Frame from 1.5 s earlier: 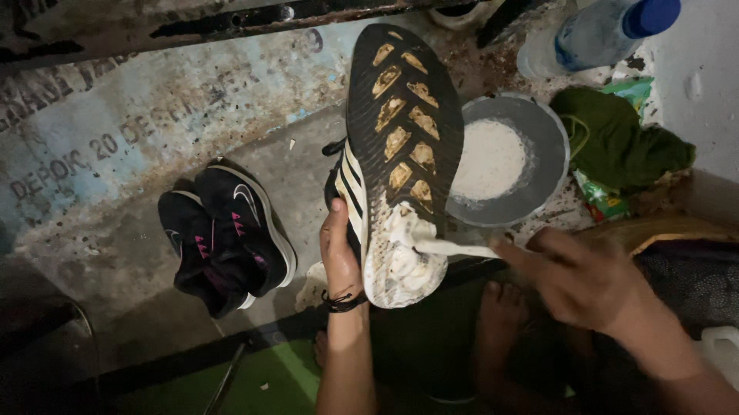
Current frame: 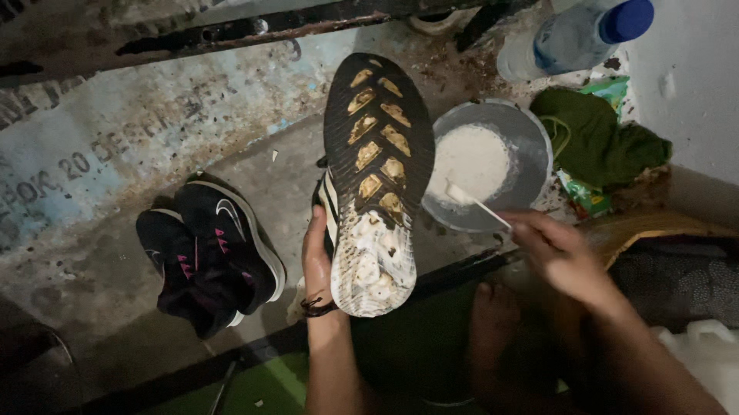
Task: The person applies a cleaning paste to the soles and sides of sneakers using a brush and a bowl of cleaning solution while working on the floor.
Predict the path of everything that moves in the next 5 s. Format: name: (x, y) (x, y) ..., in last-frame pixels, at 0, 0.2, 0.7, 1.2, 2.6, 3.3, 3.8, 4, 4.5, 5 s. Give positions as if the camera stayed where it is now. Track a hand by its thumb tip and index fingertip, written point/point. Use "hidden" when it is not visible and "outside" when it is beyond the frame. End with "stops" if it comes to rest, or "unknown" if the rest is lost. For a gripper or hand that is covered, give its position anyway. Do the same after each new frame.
black sneaker with white stripes: (376, 184) (389, 187) (399, 193) (411, 201) (380, 204) (424, 220) (426, 221) (433, 229) (425, 237) (400, 220)
white toothbrush: (485, 209) (473, 245) (448, 278) (464, 271) (459, 204) (469, 188) (474, 210) (502, 145) (495, 173) (498, 158)
left hand: (328, 207)/(343, 188) (331, 215)/(351, 189) (338, 219)/(361, 196) (344, 224)/(375, 205) (320, 217)/(335, 229) (361, 234)/(381, 234) (359, 238)/(382, 240) (364, 243)/(346, 267) (353, 250)/(370, 246) (339, 229)/(338, 250)
right hand: (518, 234)/(500, 227) (526, 268)/(499, 249) (514, 289)/(481, 271) (524, 276)/(500, 263) (480, 236)/(470, 216) (522, 232)/(505, 206) (537, 239)/(510, 220) (546, 206)/(541, 175) (556, 218)/(544, 190) (521, 200)/(504, 166)

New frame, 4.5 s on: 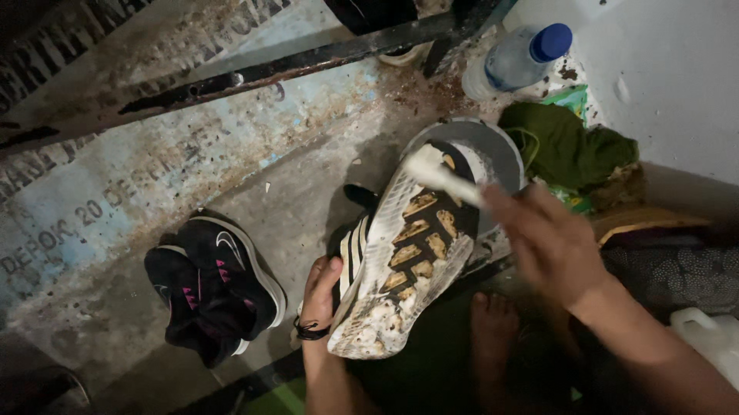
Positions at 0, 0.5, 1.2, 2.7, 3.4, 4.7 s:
black sneaker with white stripes: (406, 250) (381, 236) (384, 222) (342, 210) (368, 212) (350, 216)
white toothbrush: (453, 184) (468, 171) (468, 242) (443, 183) (420, 216) (456, 196)
left hand: (339, 267)/(357, 264) (325, 249)/(326, 269) (327, 250)/(346, 237) (287, 240)/(304, 231) (312, 250)/(328, 221) (293, 238)/(312, 228)
right hand: (514, 220)/(495, 196) (495, 208)/(474, 178) (518, 275)/(497, 258) (480, 226)/(455, 196) (498, 254)/(450, 226) (481, 239)/(467, 203)

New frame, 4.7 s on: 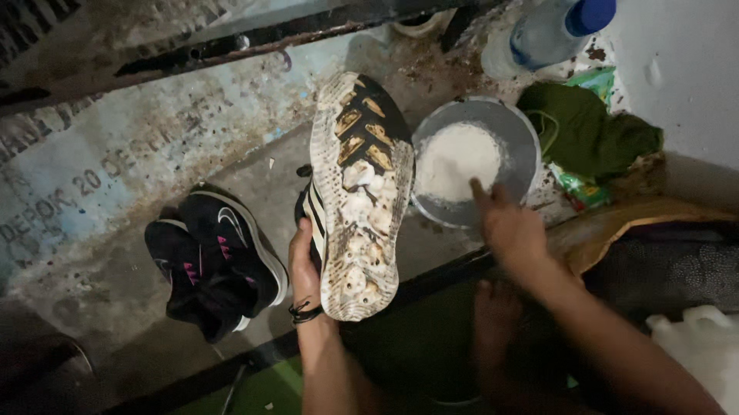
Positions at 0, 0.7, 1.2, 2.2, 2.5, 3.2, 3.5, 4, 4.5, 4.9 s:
black sneaker with white stripes: (359, 196) (380, 201) (373, 201) (376, 200) (384, 211) (392, 216) (386, 217) (359, 205) (381, 211) (383, 210)
white toothbrush: (468, 180) (437, 177) (446, 205) (455, 195) (441, 166) (450, 157) (497, 138) (449, 200) (446, 171) (450, 168)
left hand: (299, 217)/(319, 207) (319, 236)/(330, 219) (313, 233)/(336, 220) (319, 233)/(338, 221) (328, 240)/(347, 229) (330, 243)/(352, 226) (325, 244)/(340, 231) (297, 223)/(312, 217) (320, 242)/(336, 235) (316, 243)/(330, 231)
right hand: (490, 225)/(478, 187) (491, 232)/(470, 198) (507, 249)/(487, 220) (508, 230)/(484, 206) (505, 208)/(472, 180) (519, 188)/(486, 165) (549, 175)/(522, 153) (477, 228)/(458, 205) (501, 220)/(483, 188) (507, 225)/(491, 196)

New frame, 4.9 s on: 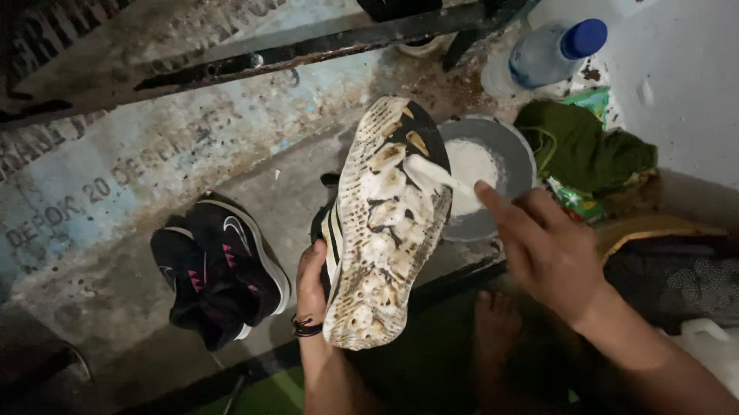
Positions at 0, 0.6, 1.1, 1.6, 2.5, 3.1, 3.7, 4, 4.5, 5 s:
black sneaker with white stripes: (386, 222) (375, 239) (387, 255) (382, 250) (375, 245) (380, 254) (377, 251) (374, 248) (348, 236) (306, 227)
white toothbrush: (451, 182) (464, 228) (475, 182) (488, 185) (475, 203) (465, 208) (466, 197) (438, 226) (511, 140) (453, 191)
left hand: (320, 254)/(334, 242) (313, 260)/(337, 249) (318, 270)/(329, 273) (313, 268)/(320, 275) (310, 268)/(320, 261) (316, 274)/(312, 290) (313, 274)/(328, 265) (313, 273)/(330, 262) (300, 251)/(306, 261) (293, 310)/(290, 268)
right hand: (506, 237)/(490, 209) (524, 241)/(503, 231) (536, 213)/(520, 199) (531, 215)/(515, 201) (524, 233)/(499, 208) (534, 244)/(506, 222) (517, 254)/(501, 224) (497, 252)/(469, 234) (545, 187)/(532, 168) (478, 232)/(462, 200)

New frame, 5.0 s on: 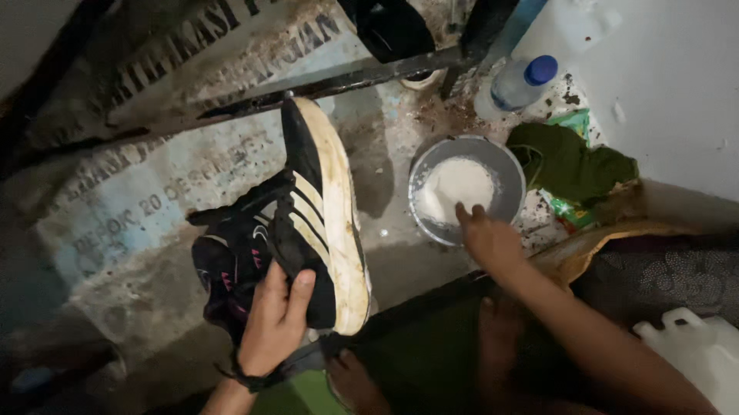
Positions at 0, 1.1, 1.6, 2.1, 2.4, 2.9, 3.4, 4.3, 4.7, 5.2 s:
black sneaker with white stripes: (320, 219) (328, 223) (362, 231) (359, 236) (345, 235) (352, 242) (365, 255) (371, 275) (373, 282) (327, 264)
white toothbrush: (451, 202) (408, 314) (422, 233) (437, 227) (455, 191) (453, 225) (425, 212) (456, 199) (458, 185) (453, 221)
left hand: (308, 283)/(306, 254) (327, 289)/(325, 256) (345, 313)/(345, 282) (342, 315)/(340, 298) (339, 300)/(327, 290) (339, 302)/(322, 309) (347, 316)/(330, 318) (336, 339)/(320, 345) (335, 345)/(323, 343) (314, 307)/(289, 275)
right hand: (476, 238)/(460, 210) (472, 311)/(430, 308) (488, 251)/(449, 239) (501, 235)/(468, 229) (490, 221)/(472, 198) (479, 240)/(464, 236) (480, 245)/(455, 224) (504, 226)/(480, 215) (495, 208)/(475, 193) (477, 251)/(463, 229)

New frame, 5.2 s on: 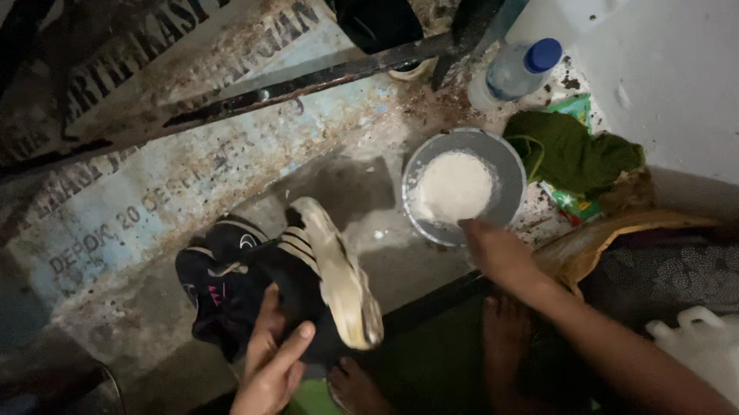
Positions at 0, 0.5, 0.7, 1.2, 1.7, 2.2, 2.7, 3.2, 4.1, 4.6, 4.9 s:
black sneaker with white stripes: (320, 277) (303, 260) (303, 265) (315, 283) (304, 261) (284, 257) (325, 283) (332, 296) (320, 281) (295, 250) (294, 242)
white toothbrush: (451, 219) (418, 318) (408, 287) (417, 322) (456, 205) (449, 224) (418, 275) (434, 255) (417, 321) (471, 211) (453, 227)
left hand: (307, 327)/(279, 290) (338, 324)/(290, 272) (337, 328)/(292, 274) (323, 307)/(301, 264) (312, 314)/(252, 257) (302, 317)/(228, 283) (337, 310)/(292, 261) (332, 305)/(284, 251) (305, 292)/(260, 234) (318, 324)/(260, 309) (310, 305)/(252, 277)
right hand: (477, 251)/(462, 227) (488, 320)/(445, 305) (473, 297)/(431, 285) (483, 320)/(441, 319) (511, 238)/(487, 218) (474, 253)/(461, 234) (500, 277)/(453, 263) (510, 263)/(470, 260) (481, 300)/(454, 294) (507, 254)/(505, 250) (483, 242)/(469, 235)

